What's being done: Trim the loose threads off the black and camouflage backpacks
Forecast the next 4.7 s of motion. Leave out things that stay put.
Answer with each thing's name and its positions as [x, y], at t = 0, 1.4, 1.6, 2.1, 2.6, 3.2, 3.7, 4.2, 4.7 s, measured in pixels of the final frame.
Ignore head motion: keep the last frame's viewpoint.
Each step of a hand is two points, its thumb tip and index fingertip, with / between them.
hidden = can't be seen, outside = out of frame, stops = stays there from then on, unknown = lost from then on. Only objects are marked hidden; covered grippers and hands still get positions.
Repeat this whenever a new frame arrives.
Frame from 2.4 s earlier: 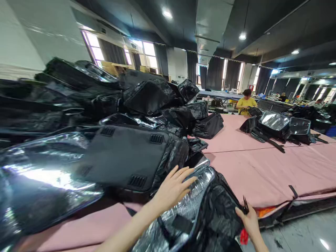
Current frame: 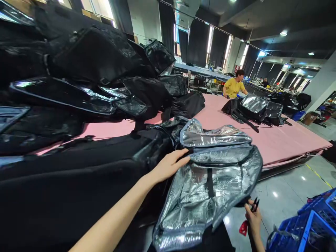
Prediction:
black backpack with silver foil lining: [207, 185] [195, 191] [199, 190] [193, 188] [191, 188] stops
black thread snips with red ribbon: hidden [244, 216] [247, 213] [218, 214] [204, 223] [203, 222] [204, 220] [201, 224] [210, 222]

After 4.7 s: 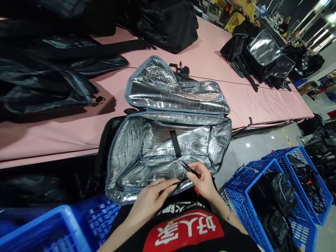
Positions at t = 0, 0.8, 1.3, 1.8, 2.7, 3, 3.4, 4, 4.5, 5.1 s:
black thread snips with red ribbon: [191, 170] [192, 182] [188, 183] [185, 172] [187, 161] [187, 168] stops
left hand: [175, 187]/[178, 182] [171, 186]/[178, 178] [171, 185]/[177, 178] [175, 167]/[176, 164] [174, 167]/[176, 162] stops
right hand: [188, 174]/[188, 170] [188, 186]/[187, 184] [186, 188]/[186, 188] [179, 176]/[182, 179] [187, 164]/[188, 159] [185, 170]/[186, 168] stops

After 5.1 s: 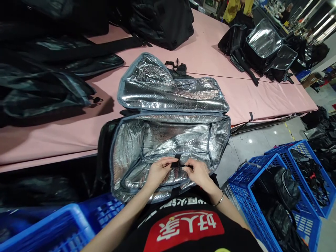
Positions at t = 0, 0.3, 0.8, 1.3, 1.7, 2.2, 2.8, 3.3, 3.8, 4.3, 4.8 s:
black backpack with silver foil lining: [170, 134] [170, 135] [171, 135] [170, 135] [170, 135] [170, 135] [170, 137] [168, 139] [170, 141] stops
black thread snips with red ribbon: [185, 166] [185, 167] [188, 165] [190, 161] [190, 179] [187, 167] [192, 153] [204, 115] [201, 119] [182, 124] [175, 122]
left hand: [173, 164]/[176, 161] [172, 164]/[176, 161] [174, 163]/[176, 161] [176, 159]/[172, 166] [177, 160]/[176, 159] [178, 169]/[181, 165] [179, 167]/[178, 164] [170, 151]/[171, 150] [165, 114]/[164, 116] [163, 112]/[162, 117] [162, 113]/[163, 118]
right hand: [184, 168]/[185, 166] [185, 169]/[185, 166] [187, 167]/[186, 166] [188, 164]/[189, 161] [181, 190]/[178, 182] [179, 174]/[181, 175] [186, 154]/[185, 159] [194, 112]/[194, 120] [195, 118]/[193, 125] [178, 125]/[180, 125] [172, 125]/[176, 123]

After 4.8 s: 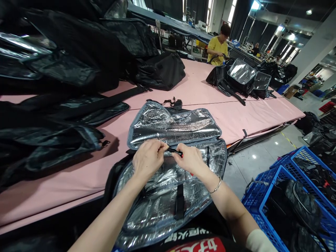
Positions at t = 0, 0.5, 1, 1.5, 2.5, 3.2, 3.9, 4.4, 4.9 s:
black thread snips with red ribbon: [176, 151] [193, 147] [195, 141] [204, 147] [201, 147] [197, 145] [200, 148] stops
left hand: [165, 146]/[165, 150] [163, 152]/[162, 159] [183, 149]/[182, 150] [188, 152]/[186, 157] [188, 142]/[187, 142] [190, 139]/[189, 143] [179, 149]/[189, 148] [180, 149]/[189, 149] [188, 144]/[188, 144]
right hand: [173, 154]/[177, 152] [190, 148]/[191, 149] [190, 143]/[192, 142] [196, 147]/[200, 148] [199, 148]/[201, 147] [196, 147]/[197, 147] [198, 150]/[201, 148] [198, 150]/[200, 149] [197, 148]/[199, 152]

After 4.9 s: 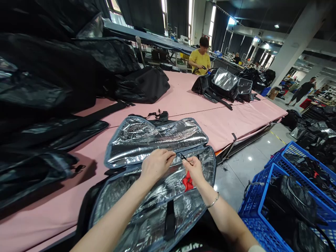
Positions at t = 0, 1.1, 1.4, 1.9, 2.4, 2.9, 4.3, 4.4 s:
black thread snips with red ribbon: [185, 160] [179, 159] [188, 154] [182, 149] [185, 147] [183, 147] [175, 152] [175, 152]
left hand: [173, 156]/[174, 156] [171, 155]/[171, 156] [169, 160]/[166, 166] [170, 153]/[167, 158] [170, 153]/[167, 158] [170, 154]/[168, 158] [168, 154]/[167, 160] [169, 154]/[166, 161]
right hand: [184, 159]/[187, 163] [176, 162]/[179, 161] [184, 154]/[184, 154] [179, 151]/[182, 150] [186, 149]/[183, 148] [186, 146]/[181, 148] [179, 152]/[177, 151] [179, 152]/[177, 151]

